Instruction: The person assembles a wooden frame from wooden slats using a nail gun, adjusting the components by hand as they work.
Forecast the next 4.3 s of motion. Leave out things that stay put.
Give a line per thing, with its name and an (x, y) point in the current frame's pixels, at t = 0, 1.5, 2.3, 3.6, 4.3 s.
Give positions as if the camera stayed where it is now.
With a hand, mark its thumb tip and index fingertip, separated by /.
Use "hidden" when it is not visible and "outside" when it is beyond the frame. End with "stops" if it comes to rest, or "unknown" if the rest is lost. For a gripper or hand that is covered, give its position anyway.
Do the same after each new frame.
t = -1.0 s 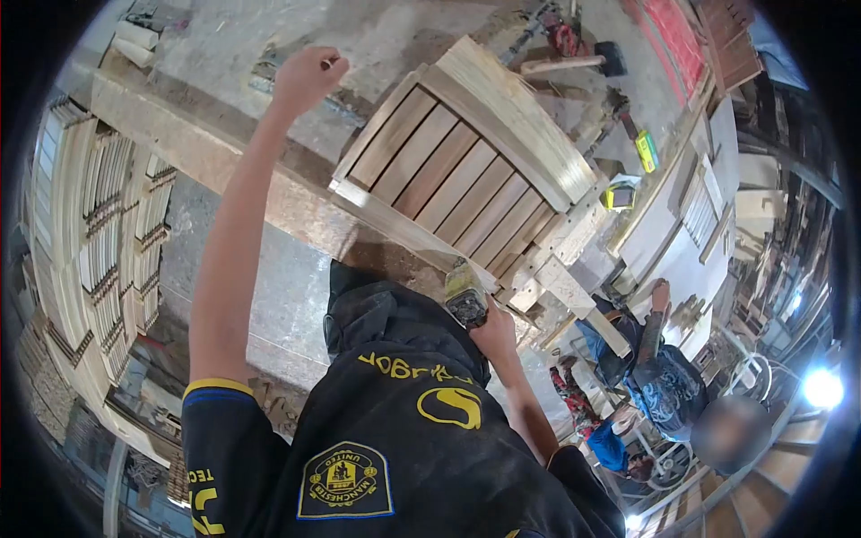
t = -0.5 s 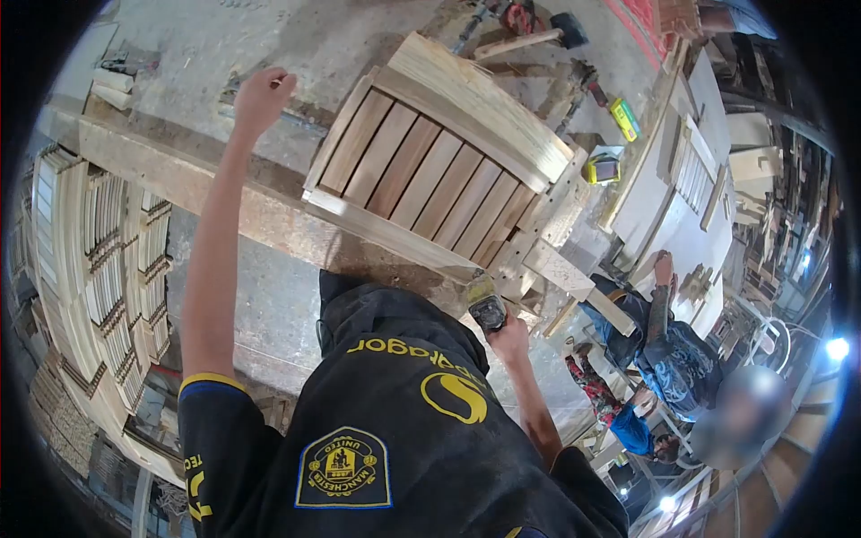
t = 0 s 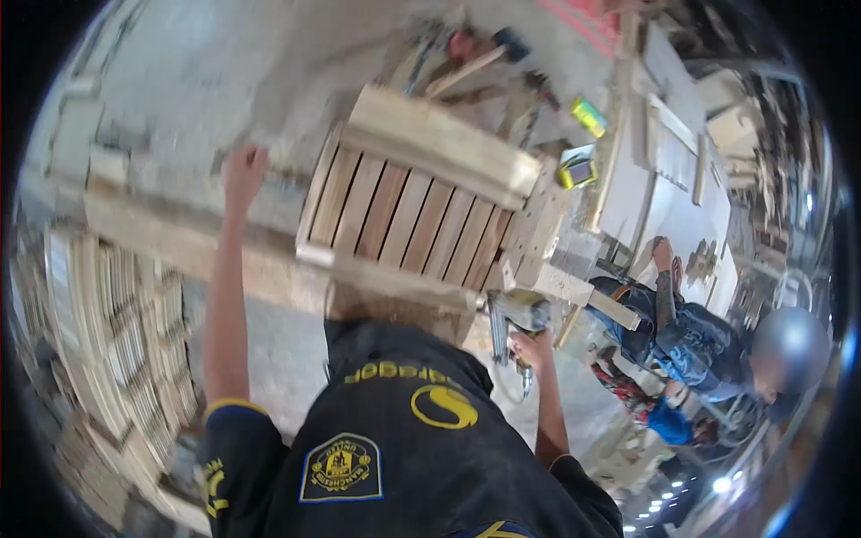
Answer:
slatted wooden frame panel: (408, 215) (396, 213) (402, 209) (90, 325) (92, 379)
pneumatic nail gun: (518, 320) (548, 286) (548, 286) hidden hidden
metal toggle clamp with lever: (270, 172) (221, 171) (221, 171) hidden hidden
left hand: (264, 152)/(257, 161) (321, 217)/(299, 200) (344, 202)/(311, 188) (89, 404)/(98, 402) (96, 434)/(101, 435)
right hand: (512, 335)/(515, 333) (494, 213)/(514, 207) (486, 247)/(491, 247) (59, 289)/(67, 281) (60, 354)/(64, 349)

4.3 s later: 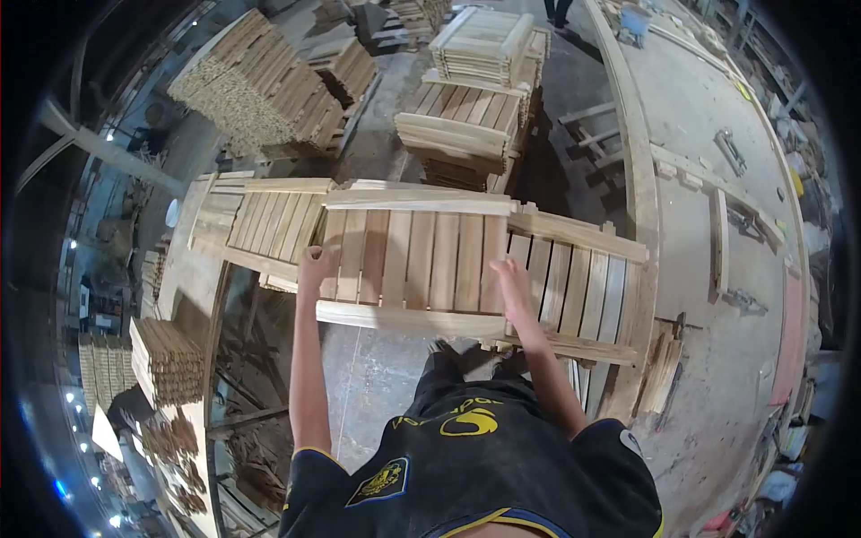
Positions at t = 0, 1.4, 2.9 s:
slatted wooden frame panel: (417, 262) (397, 241) (398, 239)
left hand: (329, 250)/(325, 251) (347, 229)/(340, 226) (341, 234)/(334, 235)
right hand: (495, 263)/(496, 266) (465, 254)/(475, 264) (462, 250)/(477, 255)

